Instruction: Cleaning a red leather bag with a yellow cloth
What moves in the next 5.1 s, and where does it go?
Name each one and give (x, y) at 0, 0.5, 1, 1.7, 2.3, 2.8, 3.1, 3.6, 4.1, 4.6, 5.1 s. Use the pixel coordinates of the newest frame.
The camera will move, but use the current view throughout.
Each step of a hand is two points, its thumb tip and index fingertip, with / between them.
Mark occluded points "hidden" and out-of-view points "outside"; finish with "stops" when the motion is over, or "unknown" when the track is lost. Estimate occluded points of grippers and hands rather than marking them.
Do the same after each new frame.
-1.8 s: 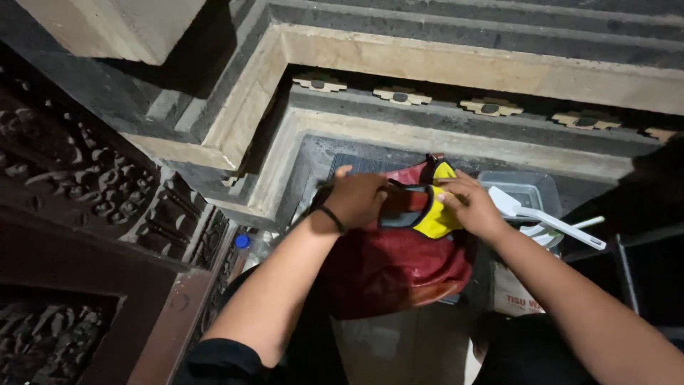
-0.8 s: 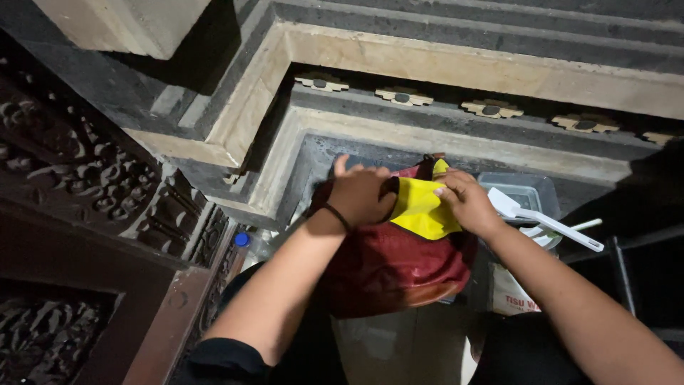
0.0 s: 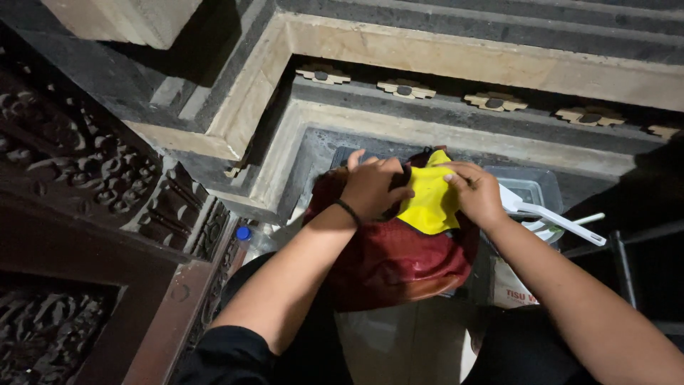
left hand: (411, 191)/(399, 176) (414, 195)/(404, 180) (409, 197)/(405, 182) (407, 197)/(406, 184) (408, 198)/(407, 186) (409, 197)/(407, 184) (413, 201)/(412, 189) (414, 197)/(413, 186) (411, 201)/(409, 190) stops
right hand: (443, 174)/(441, 166) (444, 178)/(446, 165) (424, 195)/(433, 177) (426, 197)/(432, 184) (420, 201)/(429, 187) (436, 190)/(435, 185) (425, 204)/(427, 194) (427, 194)/(428, 189) (418, 202)/(421, 190) (418, 200)/(418, 189) (420, 200)/(429, 193)

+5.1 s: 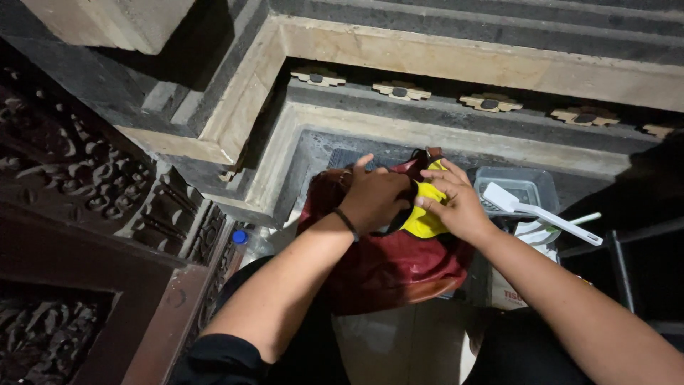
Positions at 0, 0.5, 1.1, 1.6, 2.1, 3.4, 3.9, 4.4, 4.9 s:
left hand: (408, 206)/(404, 194) (404, 201)/(404, 188) (404, 202)/(403, 188) (405, 200)/(405, 189) (401, 199)/(398, 188) (406, 199)/(405, 188) (404, 195)/(401, 184) (400, 207)/(402, 175) (400, 207)/(407, 181)

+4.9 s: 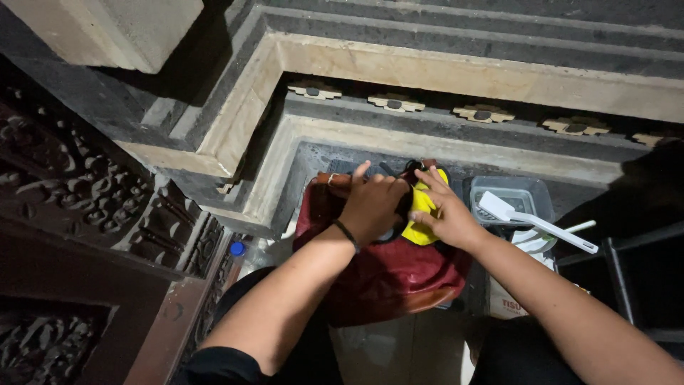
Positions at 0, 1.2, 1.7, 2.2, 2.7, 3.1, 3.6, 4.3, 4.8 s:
left hand: (396, 218)/(402, 192) (397, 218)/(404, 190) (400, 216)/(401, 185) (401, 218)/(403, 190) (401, 220)/(402, 192) (398, 219)/(401, 189) (408, 220)/(403, 201) (415, 213)/(408, 203) (411, 214)/(400, 200)
right hand: (411, 216)/(412, 200) (410, 218)/(408, 203) (430, 201)/(424, 185) (423, 205)/(422, 194) (417, 208)/(415, 194) (432, 200)/(433, 192) (438, 198)/(435, 194) (428, 200)/(420, 193) (427, 203)/(423, 203)

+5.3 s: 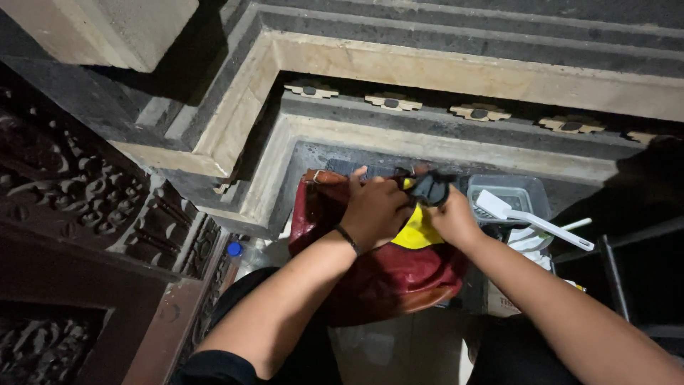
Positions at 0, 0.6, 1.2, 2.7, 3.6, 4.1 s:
yellow and grey cloth: (418, 217) (417, 215) (417, 214) (437, 207) (417, 216) (441, 209)
left hand: (413, 206)/(403, 204) (406, 206)/(403, 202) (409, 205)/(405, 203) (396, 209)/(396, 202) (398, 195)/(402, 189) (398, 195)/(404, 187)
right hand: (430, 205)/(428, 194) (424, 206)/(426, 194) (421, 204)/(414, 196) (449, 191)/(451, 183) (415, 210)/(415, 199) (456, 178)/(455, 179)

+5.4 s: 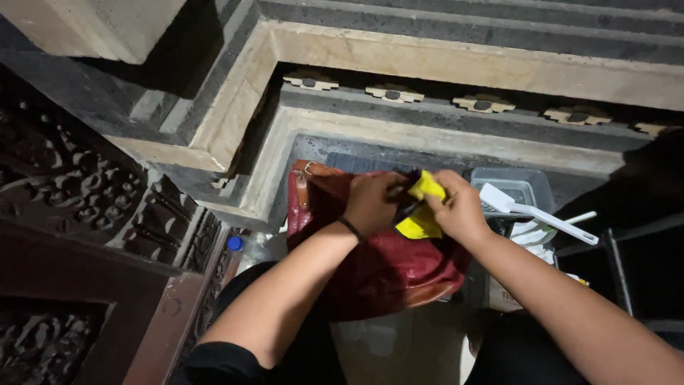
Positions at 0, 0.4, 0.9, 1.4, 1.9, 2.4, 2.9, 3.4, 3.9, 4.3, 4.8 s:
yellow and grey cloth: (421, 207) (430, 209) (437, 205) (434, 208) (434, 210) (420, 215) (443, 203) (441, 205) (426, 213) (420, 217) (421, 205)
left hand: (401, 199)/(411, 181) (404, 187)/(408, 180) (403, 187)/(407, 181) (407, 189)/(412, 181) (406, 192)/(409, 182) (404, 202)/(403, 191) (386, 204)/(387, 196) (388, 203)/(387, 198) (404, 200)/(408, 190) (402, 195)/(405, 184) (407, 195)/(403, 185)
right hand: (429, 194)/(429, 181) (429, 191)/(431, 176) (449, 176)/(447, 185) (439, 183)/(442, 171) (435, 188)/(442, 179) (413, 207)/(415, 189) (458, 180)/(466, 174) (461, 173)/(466, 173) (434, 189)/(432, 183) (426, 198)/(422, 185) (418, 198)/(428, 189)

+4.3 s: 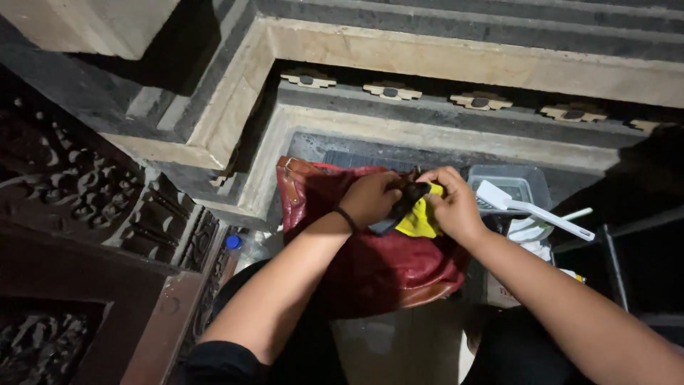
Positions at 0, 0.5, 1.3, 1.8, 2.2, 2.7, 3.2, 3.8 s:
yellow and grey cloth: (419, 214) (420, 201) (426, 206) (425, 210) (444, 201) (415, 215) (439, 207) (422, 205)
left hand: (401, 191)/(404, 181) (406, 192)/(402, 181) (409, 195)/(409, 186) (405, 194)/(406, 183) (389, 193)/(391, 181) (400, 206)/(400, 197) (396, 200)/(394, 188) (413, 208)/(407, 197)
right hand: (425, 195)/(421, 182) (417, 194)/(427, 186) (421, 190)/(421, 193) (422, 195)/(425, 189) (465, 173)/(471, 166) (418, 205)/(413, 200) (455, 189)/(450, 174) (430, 193)/(424, 179)

